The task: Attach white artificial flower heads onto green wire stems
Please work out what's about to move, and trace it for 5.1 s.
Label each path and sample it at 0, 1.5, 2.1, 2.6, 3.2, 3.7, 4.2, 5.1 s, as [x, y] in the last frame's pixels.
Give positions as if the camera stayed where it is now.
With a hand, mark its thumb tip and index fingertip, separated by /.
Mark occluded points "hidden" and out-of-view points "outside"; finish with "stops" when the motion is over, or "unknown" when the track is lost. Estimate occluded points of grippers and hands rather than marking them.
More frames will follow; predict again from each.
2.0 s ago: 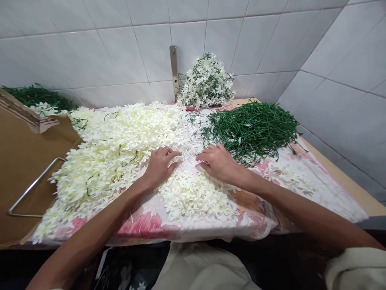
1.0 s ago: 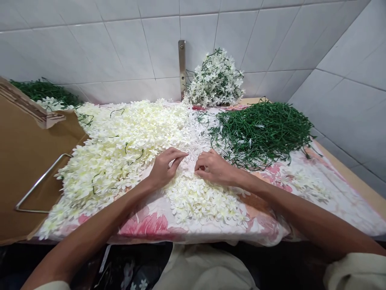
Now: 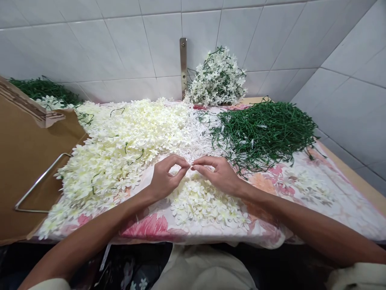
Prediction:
white artificial flower head: [191, 167] [192, 172] [194, 174] [211, 151] [343, 173] [332, 188] hidden hidden
left hand: [186, 166]/[187, 168] [187, 173]/[189, 176] [189, 172]/[192, 174] [188, 164]/[191, 161] [188, 169]/[190, 166] [187, 166]/[188, 164] [177, 158]/[179, 156] [177, 173]/[177, 175]
right hand: [196, 165]/[191, 166] [194, 171]/[188, 172] [196, 171]/[194, 176] [213, 152]/[213, 155] [342, 178]/[341, 176] [338, 192]/[333, 190] [321, 164]/[319, 160] [188, 158]/[188, 160]

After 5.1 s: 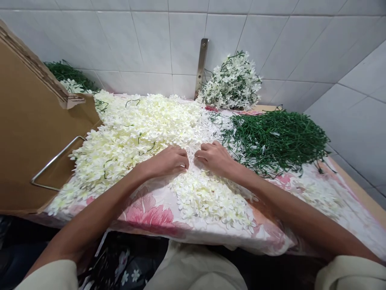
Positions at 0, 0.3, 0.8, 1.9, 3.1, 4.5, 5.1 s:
white artificial flower head: hidden [196, 154] [196, 156] [193, 153] [196, 156] [308, 194] hidden
left hand: [186, 169]/[187, 171] [190, 159]/[189, 161] [192, 157]/[191, 157] [192, 152]/[191, 150] [195, 156]/[192, 154] [195, 162]/[193, 158] [197, 160]/[199, 160]
right hand: [198, 156]/[197, 158] [199, 151]/[198, 151] [197, 153]/[198, 153] [193, 155]/[194, 156] [194, 155]/[192, 160] [315, 206]/[305, 200] [270, 177]/[268, 174]

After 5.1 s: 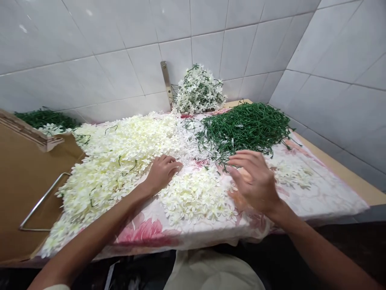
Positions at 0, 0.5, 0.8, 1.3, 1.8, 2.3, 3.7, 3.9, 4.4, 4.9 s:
white artificial flower head: hidden hidden [188, 158] [181, 163] [180, 174] [180, 174] [182, 175] [181, 173] [180, 173] [199, 166]
left hand: [177, 167]/[180, 166] [170, 161]/[171, 163] [170, 162]/[172, 161] [172, 165]/[177, 164] [176, 177]/[171, 186] [178, 179]/[173, 187] [178, 175]/[180, 177] [178, 173]/[179, 177] [177, 172]/[179, 175] [176, 172]/[179, 173]
right hand: [230, 167]/[228, 164] [187, 171]/[188, 174] [188, 158]/[186, 160] [183, 161]/[185, 162] [185, 174]/[178, 173] [183, 174]/[180, 175] [184, 175]/[184, 178] [183, 174]/[183, 177] [184, 174]/[182, 176] [205, 166]/[203, 168]

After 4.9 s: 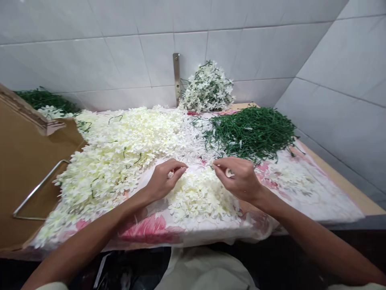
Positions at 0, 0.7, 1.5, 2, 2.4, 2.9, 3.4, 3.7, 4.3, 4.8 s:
white artificial flower head: [210, 165] [291, 191] hidden hidden hidden hidden hidden hidden hidden hidden
left hand: [185, 169]/[187, 170] [186, 172]/[187, 173] [218, 212]/[224, 206] [223, 219]/[229, 216] [222, 223]/[225, 222] [174, 165]/[175, 165] [168, 169]/[169, 171] [172, 162]/[174, 160] [177, 163]/[174, 162] [180, 166]/[177, 166]
right hand: [217, 166]/[214, 168] [293, 196]/[293, 197] [198, 263]/[214, 242] [202, 275]/[219, 249] [200, 277]/[215, 251] [202, 192]/[206, 197] [185, 168]/[181, 166] [186, 166]/[184, 168] [182, 163]/[183, 161] [181, 166]/[183, 169]

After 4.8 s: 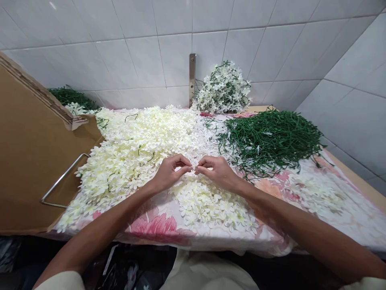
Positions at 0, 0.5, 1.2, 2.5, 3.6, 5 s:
white artificial flower head: [194, 168] [194, 166] [194, 165] [194, 166] [365, 193] hidden
left hand: [194, 168]/[190, 168] [192, 165]/[191, 167] [191, 165]/[192, 168] [193, 165]/[193, 168] [195, 169]/[193, 169] [186, 171]/[190, 170]
right hand: [195, 168]/[196, 171] [196, 168]/[193, 168] [198, 168]/[196, 172] [198, 167]/[196, 170] [368, 196]/[367, 198] unknown

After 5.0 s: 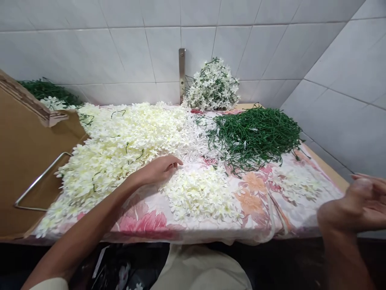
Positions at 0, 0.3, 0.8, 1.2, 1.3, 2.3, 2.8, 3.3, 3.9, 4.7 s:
white artificial flower head: hidden hidden [179, 172] [181, 161] [181, 160] [181, 159] [182, 160] [182, 160] [181, 159] [179, 157]
left hand: [176, 167]/[180, 166] [174, 167]/[174, 164] [176, 166]/[176, 167] [174, 157]/[175, 160] [175, 158]/[176, 159] [180, 159]/[179, 161] [179, 159]/[179, 163] [179, 160]/[179, 162] [178, 160]/[179, 162] [178, 156]/[178, 159]

